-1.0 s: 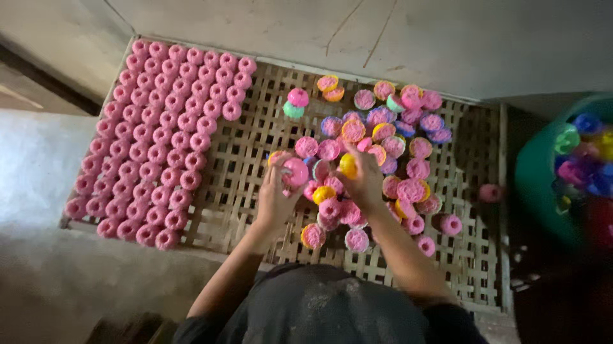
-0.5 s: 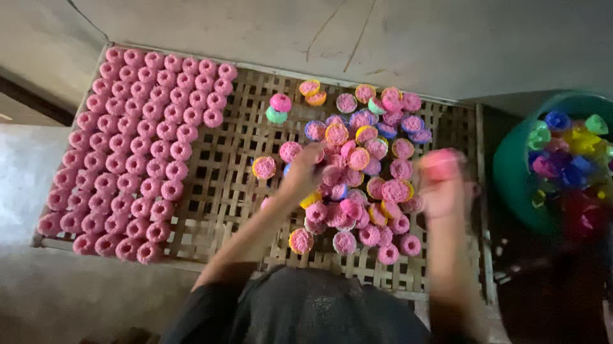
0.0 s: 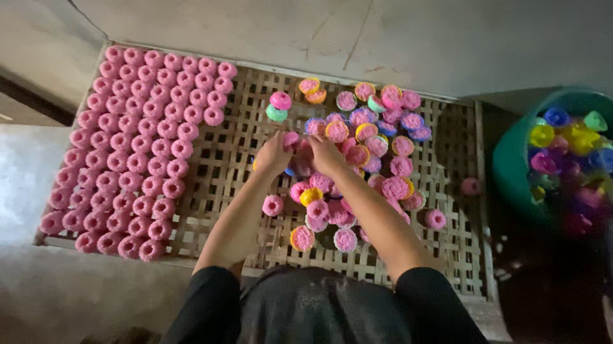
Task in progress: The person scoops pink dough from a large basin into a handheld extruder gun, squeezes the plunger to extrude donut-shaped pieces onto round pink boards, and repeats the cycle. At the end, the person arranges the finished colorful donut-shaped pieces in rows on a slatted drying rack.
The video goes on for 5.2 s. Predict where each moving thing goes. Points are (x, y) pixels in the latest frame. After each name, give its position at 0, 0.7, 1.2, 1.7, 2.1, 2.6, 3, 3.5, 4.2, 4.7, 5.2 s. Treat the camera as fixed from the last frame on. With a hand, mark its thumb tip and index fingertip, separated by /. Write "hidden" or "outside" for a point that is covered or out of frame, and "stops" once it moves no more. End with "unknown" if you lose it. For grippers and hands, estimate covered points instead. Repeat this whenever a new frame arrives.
pink plastic mold: (290, 140) (277, 160) (300, 154) (399, 175) hidden hidden hidden hidden hidden hidden hidden
bright pink plastic mold: (306, 149) (304, 152) (345, 145) (426, 170) (584, 158) (553, 156) stops
blue plastic mold: hidden hidden hidden (283, 180) (286, 183) (268, 184) (293, 173) (396, 163) (603, 167) stops
red-pink plastic mold: hidden hidden hidden hidden hidden (320, 191) (331, 166) (398, 184) hidden hidden hidden
mint green plastic mold: hidden hidden hidden (287, 196) (287, 196) (288, 184) (282, 184) (275, 185) (277, 179) (287, 181) (285, 189)
dark blue plastic mold: hidden hidden hidden hidden hidden hidden hidden (334, 188) (332, 191) (343, 186) (353, 205)
left hand: (295, 145)/(284, 123) (285, 166)/(282, 148) (300, 161)/(299, 143) (343, 192)/(342, 162) (290, 189)/(290, 172) (285, 197)/(272, 171) (306, 186)/(286, 157) (332, 197)/(322, 157) (279, 185)/(273, 168) (281, 186)/(286, 168) (278, 184)/(282, 167)
right hand: (303, 138)/(289, 116) (294, 154)/(301, 139) (324, 150)/(348, 133) (415, 172)/(418, 158) (496, 128)/(514, 117) (314, 193)/(317, 176) (320, 175)/(334, 144) (402, 166)/(404, 153) (326, 195)/(326, 179) (333, 189)/(346, 164) (341, 213)/(356, 195)

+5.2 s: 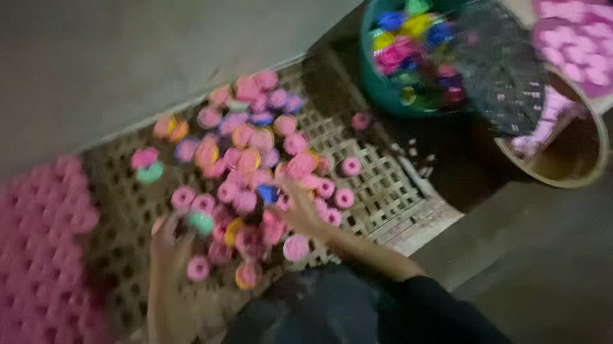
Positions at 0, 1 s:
mint green plastic mold: (200, 223) (285, 193)
dark blue plastic mold: (267, 193) (290, 187)
left hand: (195, 222)/(188, 203) (274, 204)/(268, 181)
right hand: (265, 206)/(267, 182) (279, 194)/(279, 177)

